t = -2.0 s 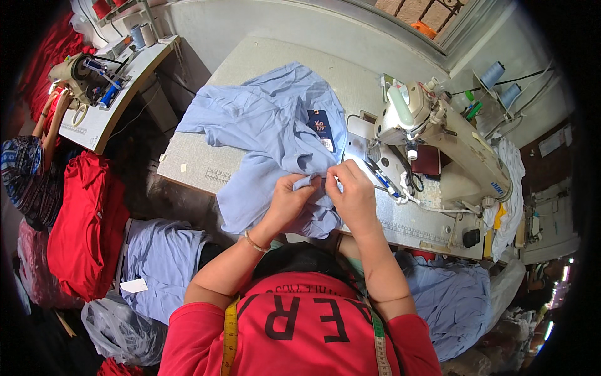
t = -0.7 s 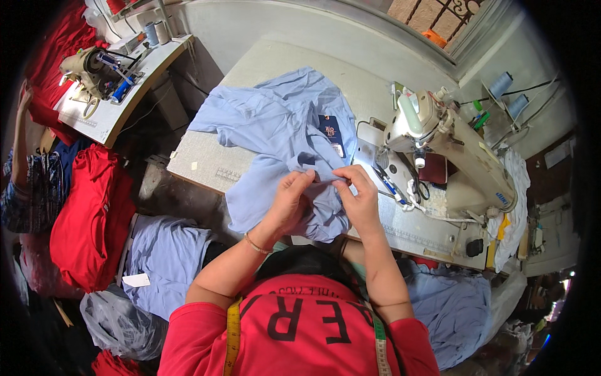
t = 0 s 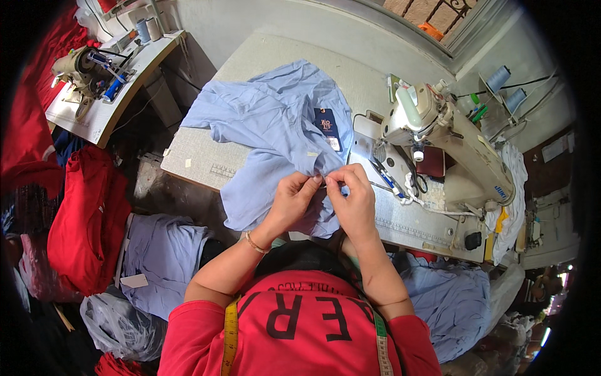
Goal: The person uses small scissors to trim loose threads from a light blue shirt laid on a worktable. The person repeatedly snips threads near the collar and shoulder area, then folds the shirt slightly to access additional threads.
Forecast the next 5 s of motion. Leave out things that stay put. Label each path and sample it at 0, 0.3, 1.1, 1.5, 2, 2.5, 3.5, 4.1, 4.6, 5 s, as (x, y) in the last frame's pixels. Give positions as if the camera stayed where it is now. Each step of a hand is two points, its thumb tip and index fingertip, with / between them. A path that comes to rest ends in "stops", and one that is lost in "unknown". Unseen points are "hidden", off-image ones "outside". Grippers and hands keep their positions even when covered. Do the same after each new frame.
light blue shirt: (277, 144) (277, 144) (278, 145) (281, 143) (286, 142) stops
left hand: (318, 178)/(322, 181) (320, 181)/(318, 184) (323, 183)/(319, 188) (350, 211)/(355, 182) (326, 173)/(335, 152) (335, 165)/(334, 158) (267, 139)/(278, 126) (344, 179)/(343, 172) (327, 170)/(326, 169) (347, 187)/(349, 178)
right hand: (329, 182)/(333, 179) (328, 180)/(331, 178) (335, 174)/(338, 169) (350, 183)/(343, 167) (352, 179)/(341, 172) (342, 169)/(343, 160) (373, 163)/(362, 147) (371, 166)/(361, 150) (366, 173)/(358, 151) (357, 186)/(358, 153)

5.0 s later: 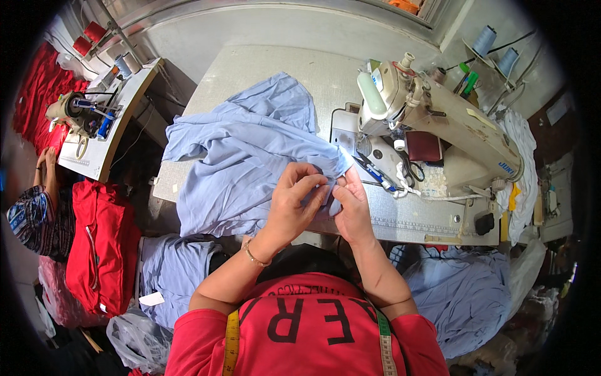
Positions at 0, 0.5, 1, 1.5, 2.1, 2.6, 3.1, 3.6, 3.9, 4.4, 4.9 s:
light blue shirt: (257, 155) (255, 156) (254, 157) (253, 158) (249, 161) stops
left hand: (324, 191)/(324, 182) (305, 170)/(305, 167) (319, 185)/(315, 179) (307, 174)/(310, 178) (301, 219)/(296, 199) (302, 211)/(295, 199) (303, 192)/(297, 189) (301, 200)/(295, 195) (301, 197)/(294, 195) (300, 209)/(289, 199) (302, 221)/(295, 206)
right hand: (334, 188)/(332, 153) (330, 189)/(328, 155) (330, 187)/(329, 162) (329, 191)/(330, 163) (319, 178)/(326, 158) (333, 171)/(329, 155) (328, 178)/(329, 155) (328, 179)/(328, 157) (327, 181)/(330, 157) (333, 178)/(331, 159) (338, 176)/(334, 158)

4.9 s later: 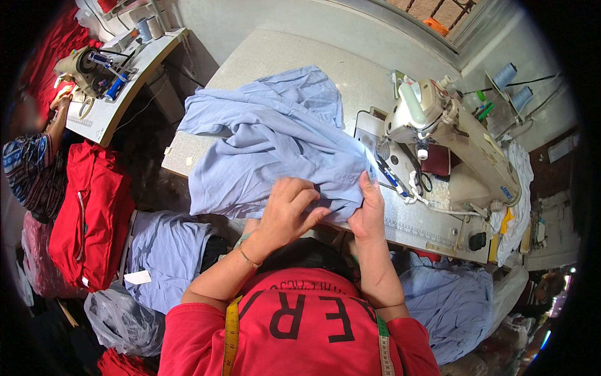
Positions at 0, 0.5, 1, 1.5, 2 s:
light blue shirt: (273, 146) (277, 147) (286, 151) (286, 147) (284, 146)
left hand: (322, 212)/(317, 196) (291, 177)/(295, 156) (285, 180)/(291, 164) (293, 174)/(301, 154) (309, 171)/(317, 156)
right hand: (362, 174)/(357, 156) (354, 197)/(362, 152) (367, 202)/(378, 163) (327, 188)/(329, 169) (323, 189)/(329, 160)

